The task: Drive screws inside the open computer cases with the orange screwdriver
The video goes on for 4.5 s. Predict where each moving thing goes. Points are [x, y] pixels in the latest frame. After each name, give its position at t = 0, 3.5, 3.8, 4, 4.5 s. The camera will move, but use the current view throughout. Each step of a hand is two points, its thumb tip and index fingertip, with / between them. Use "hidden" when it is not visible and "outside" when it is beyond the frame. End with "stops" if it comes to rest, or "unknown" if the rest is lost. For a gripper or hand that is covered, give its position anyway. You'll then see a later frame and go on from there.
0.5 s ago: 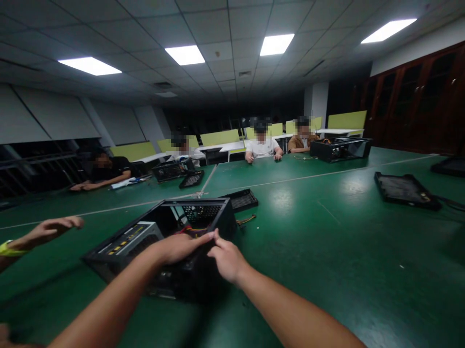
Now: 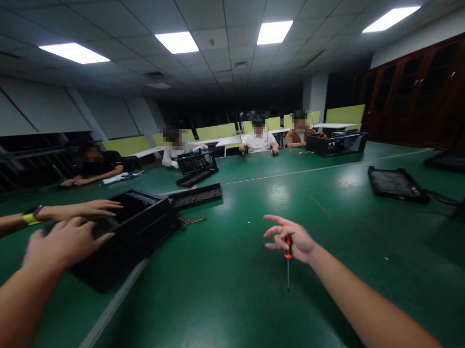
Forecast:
orange and black screwdriver: [288, 253] [293, 192] [287, 190] [283, 189] [275, 187]
black computer case with dark-labelled power supply: [120, 235] [144, 224] stops
black computer case with teal fan: [336, 144] [262, 255] stops
left hand: [121, 222]/[113, 232] [234, 279]/[261, 239] [232, 279]/[256, 240] [232, 278]/[257, 239] [225, 279]/[259, 239]
right hand: [280, 239]/[264, 221] [280, 192]/[276, 195] [265, 244]/[260, 239] [266, 241]/[261, 239] [274, 194]/[269, 193]

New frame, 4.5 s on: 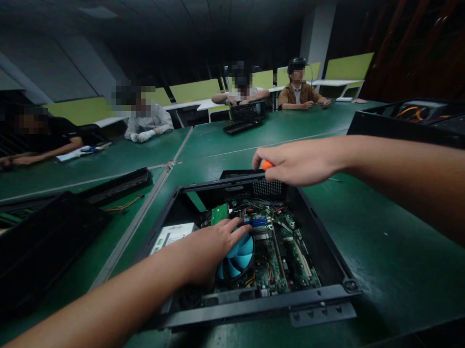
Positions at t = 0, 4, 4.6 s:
orange and black screwdriver: [267, 166] [260, 198] [249, 252]
black computer case with teal fan: [247, 251] [247, 251] [216, 258]
right hand: [267, 176]/[259, 174] [259, 201]/[253, 202] [258, 256]/[246, 259]

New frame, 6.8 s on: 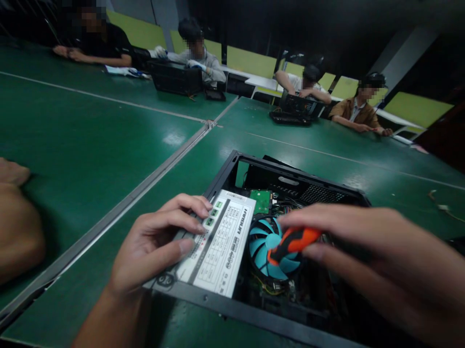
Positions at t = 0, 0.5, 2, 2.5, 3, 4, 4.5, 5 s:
orange and black screwdriver: [287, 246] [273, 191] hidden hidden [464, 273] [288, 228] [230, 214] [326, 260]
black computer case with teal fan: [276, 246] [275, 249] [278, 247] [278, 247] [280, 244] [128, 172] [58, 139] [58, 139]
hard drive with green circuit board: [260, 202] [260, 202] [258, 200] [268, 191] [279, 210] [279, 210] hidden hidden
left hand: [194, 242]/[202, 238] [193, 241]/[202, 236] [187, 238]/[198, 230] [188, 235]/[198, 227] outside/[341, 317] unknown
right hand: [311, 248]/[277, 229] [280, 187]/[262, 175] [257, 206]/[272, 195] [278, 191]/[281, 185] [423, 254]/[398, 239] unknown

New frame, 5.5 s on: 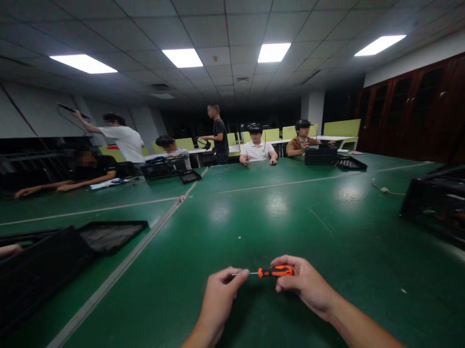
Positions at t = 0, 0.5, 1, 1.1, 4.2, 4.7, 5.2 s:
orange and black screwdriver: [269, 272] [276, 273] [278, 274] [279, 275] hidden hidden hidden
black computer case with orange and red cables: [436, 203] [436, 203] [436, 203] [436, 203] [276, 285] [275, 286] [261, 284]
black CPU cooler fan: hidden hidden hidden hidden [248, 294] [250, 289] [257, 288]
left hand: [250, 270]/[247, 284] [255, 278]/[254, 304] [259, 279]/[259, 308] [262, 283]/[262, 306] [235, 324]/[253, 287] [248, 316]/[244, 282] [257, 313]/[253, 281]
right hand: [278, 283]/[273, 266] [280, 282]/[277, 263] [285, 282]/[278, 258] [285, 281]/[278, 257] unknown

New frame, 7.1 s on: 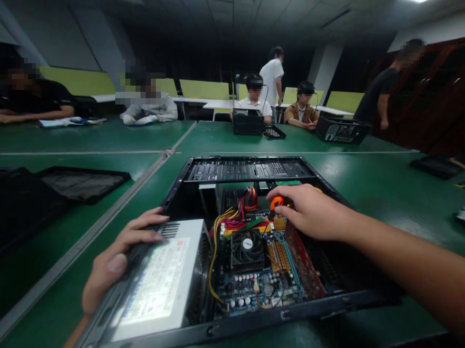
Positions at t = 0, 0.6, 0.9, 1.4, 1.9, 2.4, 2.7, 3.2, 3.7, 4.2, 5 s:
orange and black screwdriver: [275, 208] [269, 211] [276, 214] [273, 227] [272, 240] [223, 248] [224, 249] [222, 241] [222, 217] [221, 228] hidden
black computer case with orange and red cables: hidden [234, 254] [234, 254] [234, 254] [234, 254] [234, 254] [234, 254] [234, 254] [234, 254] [234, 254] [275, 251]
right hand: [277, 209]/[267, 203] [264, 218]/[260, 211] [279, 218]/[262, 209] [276, 231]/[260, 222] [281, 239]/[260, 235] [226, 253]/[208, 251] [227, 251]/[211, 249] [228, 238]/[215, 227] [225, 220]/[218, 214] [220, 231]/[213, 222] [391, 246]/[357, 227]

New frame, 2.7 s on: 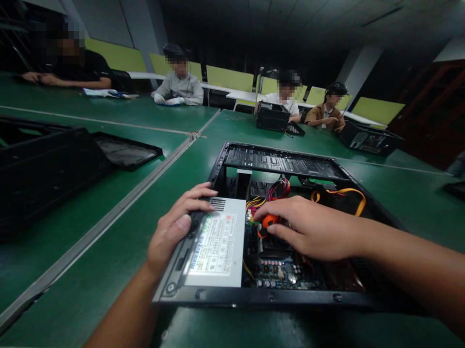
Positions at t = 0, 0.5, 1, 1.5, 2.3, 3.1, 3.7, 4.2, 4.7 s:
orange and black screwdriver: [267, 225] [268, 217] [262, 197] [263, 206] hidden [316, 265] [234, 204] [239, 225] [338, 248]
black computer case with orange and red cables: [276, 232] [276, 232] [276, 232] [276, 232] [302, 241] [214, 228] [154, 186] [136, 174] [152, 168]
black CPU cooler fan: [276, 241] [276, 241] [276, 241] [276, 241] [280, 235] [263, 201] [169, 169] [168, 166] [166, 161]
left hand: [191, 219]/[214, 214] [190, 218]/[214, 212] [190, 217]/[212, 212] [192, 216]/[212, 212] [282, 264]/[279, 224] [284, 230]/[264, 183] [177, 174]/[168, 161] [211, 185]/[207, 173] [210, 181]/[209, 171]
right hand: [270, 227]/[254, 224] [276, 216]/[261, 205] [266, 201]/[257, 195] [264, 209]/[255, 200] [436, 256]/[392, 233] [301, 265]/[298, 214] [212, 196]/[234, 174] [214, 193]/[218, 176] [333, 223]/[320, 220]

